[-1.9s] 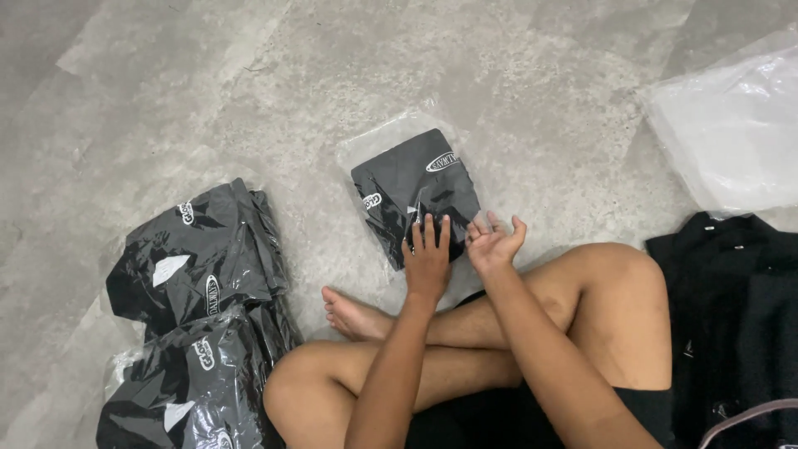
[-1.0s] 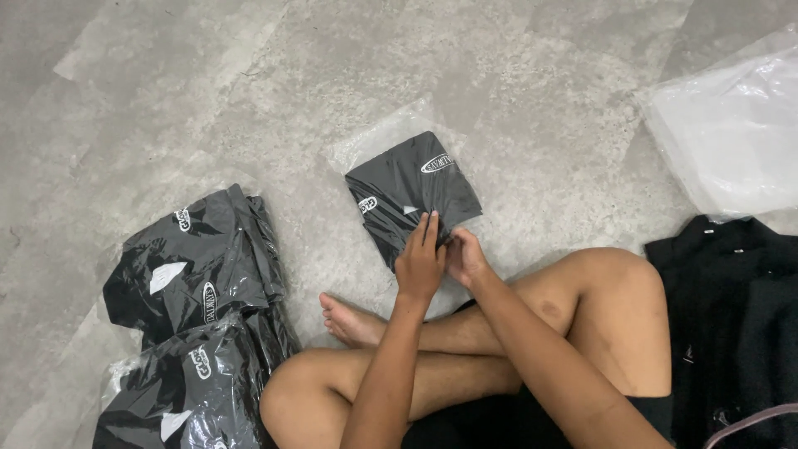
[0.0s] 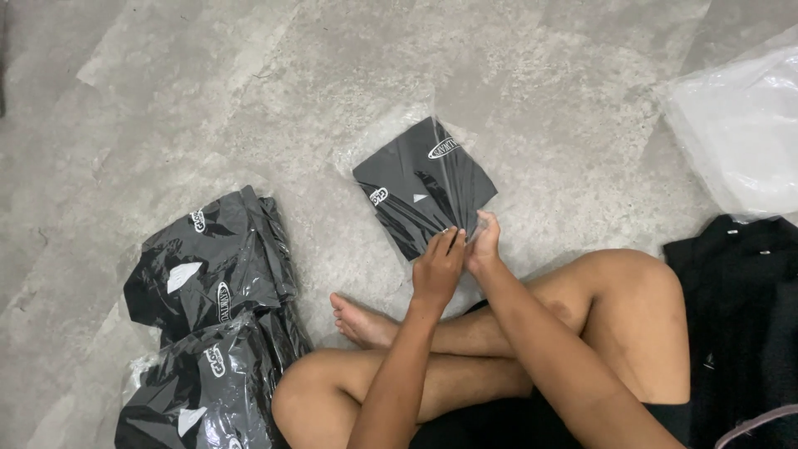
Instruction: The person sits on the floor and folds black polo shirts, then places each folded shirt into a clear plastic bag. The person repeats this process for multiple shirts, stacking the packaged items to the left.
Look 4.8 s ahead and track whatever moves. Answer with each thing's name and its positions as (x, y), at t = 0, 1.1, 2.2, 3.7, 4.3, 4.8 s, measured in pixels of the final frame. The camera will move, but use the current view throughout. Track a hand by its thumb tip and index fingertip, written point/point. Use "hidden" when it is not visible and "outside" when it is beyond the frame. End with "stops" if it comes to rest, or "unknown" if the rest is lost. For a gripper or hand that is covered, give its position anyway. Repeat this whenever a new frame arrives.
black polo shirt in clear plastic bag: (423, 186) (405, 165) (393, 176) (422, 198) (456, 198) (431, 227)
left hand: (461, 244)/(461, 233) (398, 227)/(372, 218) (357, 238)/(343, 234) (395, 262)/(372, 246) (413, 246)/(410, 222) (325, 242)/(351, 206)
right hand: (480, 211)/(462, 213) (442, 190)/(440, 197) (467, 193)/(474, 181) (467, 220)/(487, 203) (512, 174)/(503, 143) (526, 158)/(489, 160)

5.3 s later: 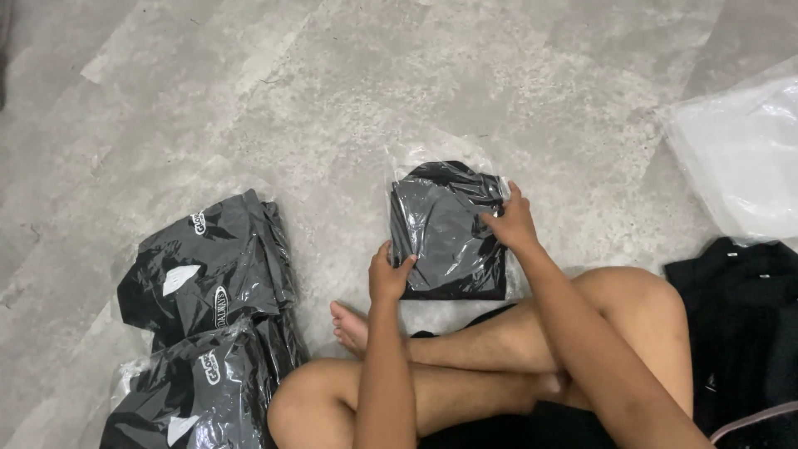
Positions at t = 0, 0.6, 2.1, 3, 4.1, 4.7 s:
black polo shirt in clear plastic bag: (449, 231) (448, 254) (446, 253) (451, 262) stops
left hand: (414, 255)/(389, 242) (392, 198)/(388, 183) (375, 201)/(376, 204) (385, 218)/(388, 231) (417, 214)/(401, 210) (410, 219)/(387, 219)
right hand: (481, 218)/(511, 184) (476, 164)/(471, 150) (497, 179)/(503, 183) (485, 204)/(488, 206) (465, 211)/(472, 196) (477, 208)/(484, 197)

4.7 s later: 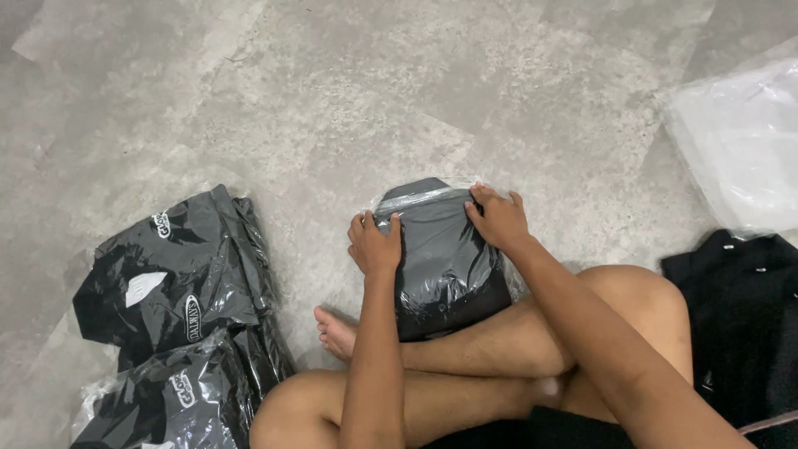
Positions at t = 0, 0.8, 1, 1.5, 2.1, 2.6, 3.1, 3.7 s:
black polo shirt in clear plastic bag: (443, 258) (454, 237) (466, 218) (430, 251) (443, 250) (329, 236) outside outside
left hand: (394, 215)/(370, 215) (415, 261)/(396, 251) (431, 251)/(420, 246) (359, 237)/(363, 212) (379, 242)/(382, 246) (235, 277)/(251, 263) outside outside
right hand: (466, 202)/(473, 189) (485, 226)/(488, 218) (496, 208)/(505, 196) (424, 273)/(422, 255) (473, 220)/(489, 205) (384, 203)/(388, 197) (98, 438)/(92, 411) (262, 301)/(238, 261)

